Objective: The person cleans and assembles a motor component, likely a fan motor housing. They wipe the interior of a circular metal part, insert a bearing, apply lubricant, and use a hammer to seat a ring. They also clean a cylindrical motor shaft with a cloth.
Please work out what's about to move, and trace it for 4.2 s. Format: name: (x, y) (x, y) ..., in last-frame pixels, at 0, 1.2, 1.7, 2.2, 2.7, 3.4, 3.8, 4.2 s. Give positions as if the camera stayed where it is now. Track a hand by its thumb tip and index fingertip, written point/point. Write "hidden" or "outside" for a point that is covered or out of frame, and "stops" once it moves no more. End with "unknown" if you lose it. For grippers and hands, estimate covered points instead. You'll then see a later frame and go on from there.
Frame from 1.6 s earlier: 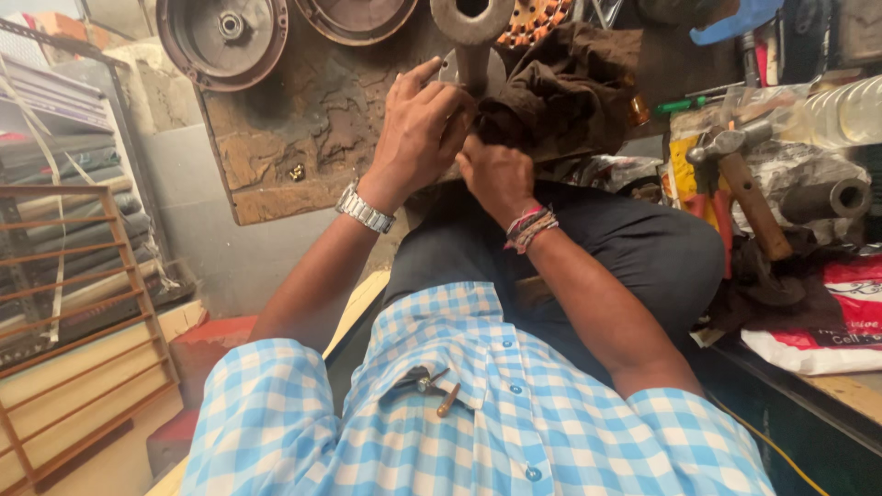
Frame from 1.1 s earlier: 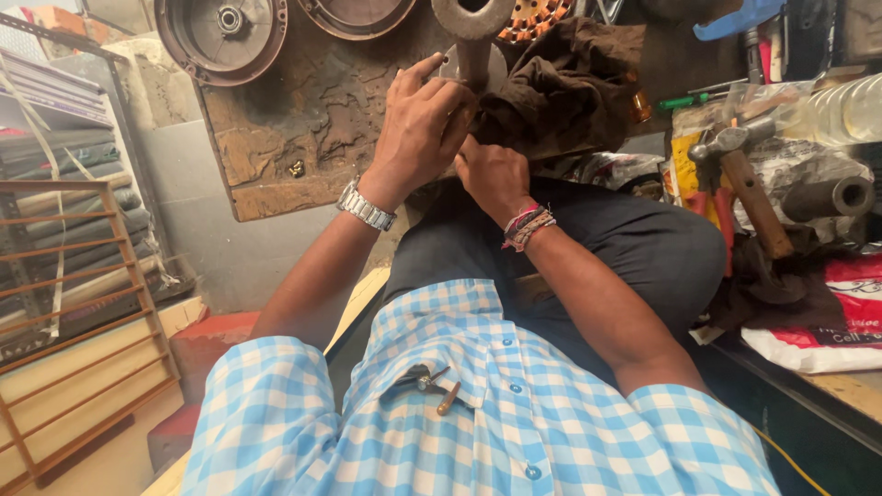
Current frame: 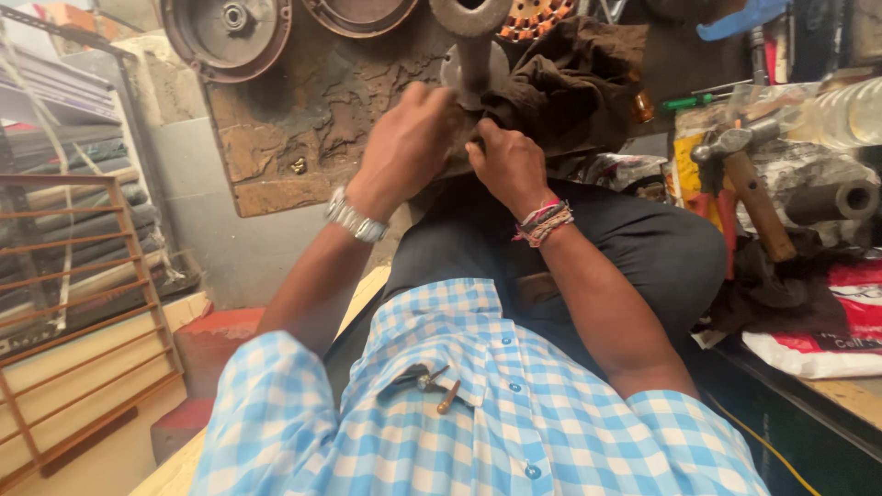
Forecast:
left hand: (448, 127)/(446, 108) (469, 106)/(472, 102) (470, 107)/(472, 102) (470, 105)/(472, 100) (469, 103)/(474, 94) (464, 104)/(446, 97) stops
right hand: (469, 147)/(482, 140) (469, 148)/(475, 147) (467, 148)/(472, 151) (466, 151)/(472, 153) (474, 143)/(474, 127) (466, 141)/(474, 137) (458, 159)/(464, 146) (457, 153)/(467, 147)

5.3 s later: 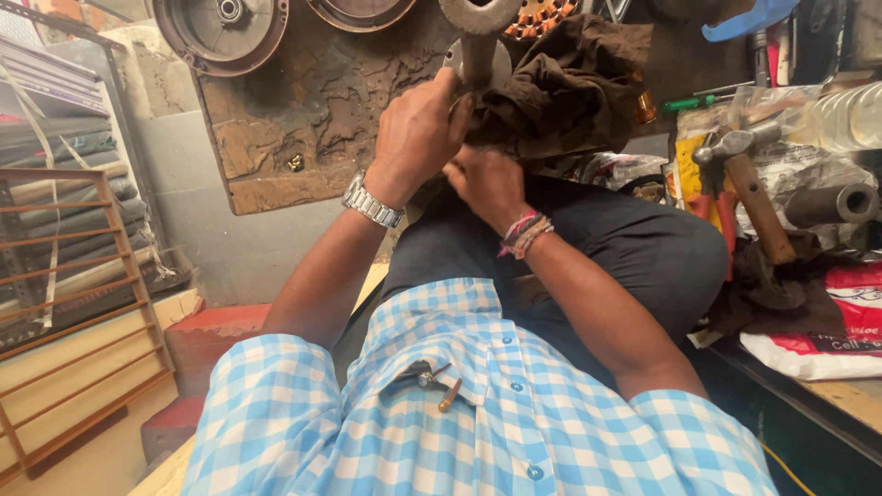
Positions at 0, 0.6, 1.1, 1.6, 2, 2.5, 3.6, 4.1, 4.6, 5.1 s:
left hand: (469, 95)/(450, 89) (469, 96)/(450, 90) (469, 93)/(450, 87) (426, 140)/(409, 103) (463, 102)/(454, 93) (462, 103)/(453, 94) (461, 100)/(449, 90) (463, 100)/(451, 92) (441, 147)/(419, 111) (468, 102)/(449, 90)
right hand: (448, 163)/(455, 152) (447, 168)/(454, 156) (437, 173)/(448, 171) (473, 137)/(480, 128) (466, 140)/(474, 143) (456, 158)/(467, 163) (449, 166)/(460, 163) (453, 161)/(464, 163) (446, 168)/(456, 170) (460, 153)/(470, 151)

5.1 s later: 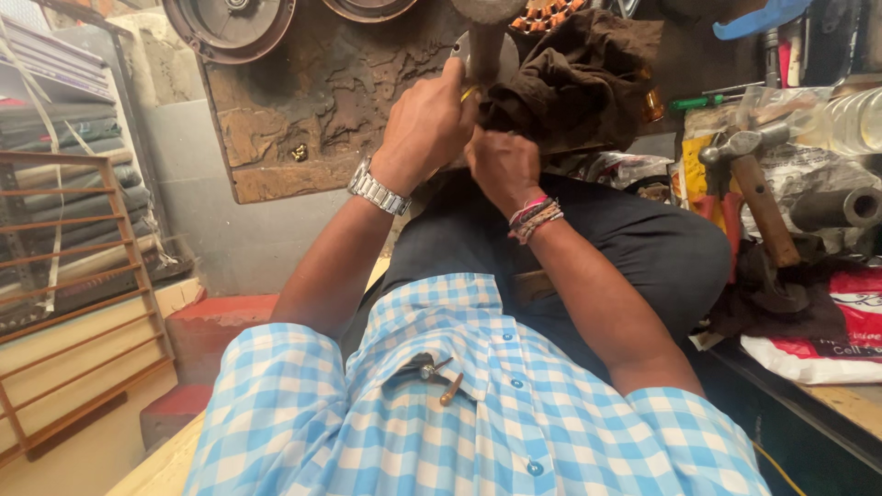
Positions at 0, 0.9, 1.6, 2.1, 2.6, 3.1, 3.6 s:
gold metal ring: (452, 121) (434, 137) (459, 143) (455, 142) (456, 142) (454, 135) (441, 131)
steel mixer jar stack with blue handle: (711, 7) (711, 7) (711, 7) (711, 7) outside outside outside
left hand: (476, 95)/(456, 83) (455, 114)/(438, 96) (480, 99)/(458, 97) (476, 100)/(458, 93) (475, 100)/(455, 94) (477, 99)/(457, 90) (465, 95)/(444, 88)
right hand: (466, 148)/(475, 146) (430, 185)/(432, 187) (711, 125)/(724, 102) (767, 78)/(822, 26) (709, 38)/outside (655, 25)/outside (597, 7)/outside

